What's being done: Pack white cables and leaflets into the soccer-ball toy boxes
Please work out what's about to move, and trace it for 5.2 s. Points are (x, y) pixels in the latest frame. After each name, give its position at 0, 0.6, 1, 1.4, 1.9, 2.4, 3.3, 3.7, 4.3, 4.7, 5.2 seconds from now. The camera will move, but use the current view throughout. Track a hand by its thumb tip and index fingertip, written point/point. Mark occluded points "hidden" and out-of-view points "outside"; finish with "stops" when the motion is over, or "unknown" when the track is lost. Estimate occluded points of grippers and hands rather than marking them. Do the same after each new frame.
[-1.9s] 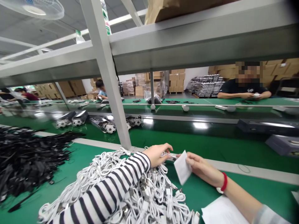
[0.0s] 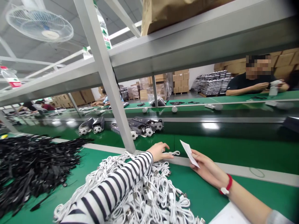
white paper leaflet: (190, 154) (189, 146) (188, 144) (183, 123) hidden hidden hidden hidden hidden hidden hidden
coiled white cable: (171, 153) (173, 140) hidden hidden hidden hidden hidden hidden hidden hidden hidden
white paper leaflet: hidden hidden hidden hidden hidden hidden outside outside (250, 198) (228, 159) (221, 123)
white paper leaflet: hidden hidden hidden hidden hidden hidden hidden hidden (244, 212) (212, 149) (202, 139)
soccer-ball toy box: (121, 129) (121, 129) (121, 129) (121, 129) (121, 129) (121, 129) (149, 129) (154, 130) (165, 131) stops
left hand: (174, 158)/(169, 150) (172, 139)/(170, 139) (163, 118)/(163, 120) (161, 118)/(160, 119) (168, 125)/(167, 124) (171, 128)/(171, 130) (166, 132)/(168, 130) (168, 135)/(170, 136) (241, 222)/(224, 192) (225, 169)/(226, 165) (185, 128)/(186, 128)
right hand: (192, 154)/(188, 150) (194, 150)/(191, 146) (194, 148)/(190, 144) (187, 120)/(187, 120) (169, 121)/(170, 119) outside/(205, 194) outside outside/(234, 201) (258, 192)/(253, 191) (239, 158)/(232, 155) (236, 126)/(228, 123)

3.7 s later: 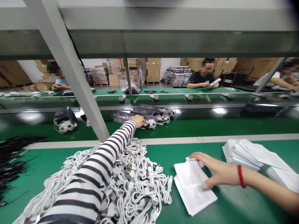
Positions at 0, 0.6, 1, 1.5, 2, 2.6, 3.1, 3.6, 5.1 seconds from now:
white paper leaflet: (192, 173) (197, 155) (187, 134) (183, 110) hidden hidden hidden hidden hidden
white paper leaflet: hidden (194, 164) (178, 128) (171, 123) (166, 119) (172, 118) (180, 121) (180, 121) hidden
soccer-ball toy box: (131, 119) (145, 117) (145, 117) (145, 117) (145, 117) (145, 117) (145, 117) (174, 120) (193, 118)
left hand: (144, 123)/(145, 123) (192, 170)/(184, 157) (187, 140)/(186, 138) (158, 114)/(159, 115) (169, 124)/(170, 125) (166, 149)/(166, 145) (152, 165)/(150, 164) (154, 120)/(150, 110) (155, 161)/(150, 160)
right hand: (204, 188)/(189, 160) (201, 150)/(198, 151) (193, 132)/(189, 131) (191, 111)/(187, 109) (181, 116)/(176, 116) (179, 125)/(174, 124) (211, 207)/(187, 170) (200, 119)/(197, 123) (215, 213)/(190, 183)

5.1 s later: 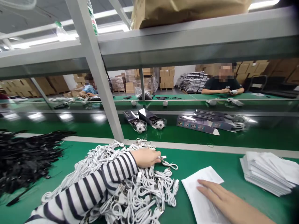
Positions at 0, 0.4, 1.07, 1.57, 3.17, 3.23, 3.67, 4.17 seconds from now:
coiled white cable: (161, 159) (168, 155) (168, 125) hidden hidden hidden hidden hidden
white paper leaflet: (206, 193) (217, 187) (193, 140) (182, 119) hidden hidden hidden hidden
white paper leaflet: hidden hidden hidden hidden (206, 184) (206, 184) (223, 202) (223, 148)
soccer-ball toy box: (152, 119) (152, 119) (152, 119) (159, 114) (174, 114) (175, 115) stops
left hand: (161, 161)/(157, 161) (168, 159)/(165, 156) (165, 128)/(166, 128) (168, 118)/(169, 119) unknown
right hand: outside/(197, 190) (219, 200)/(212, 176) unknown

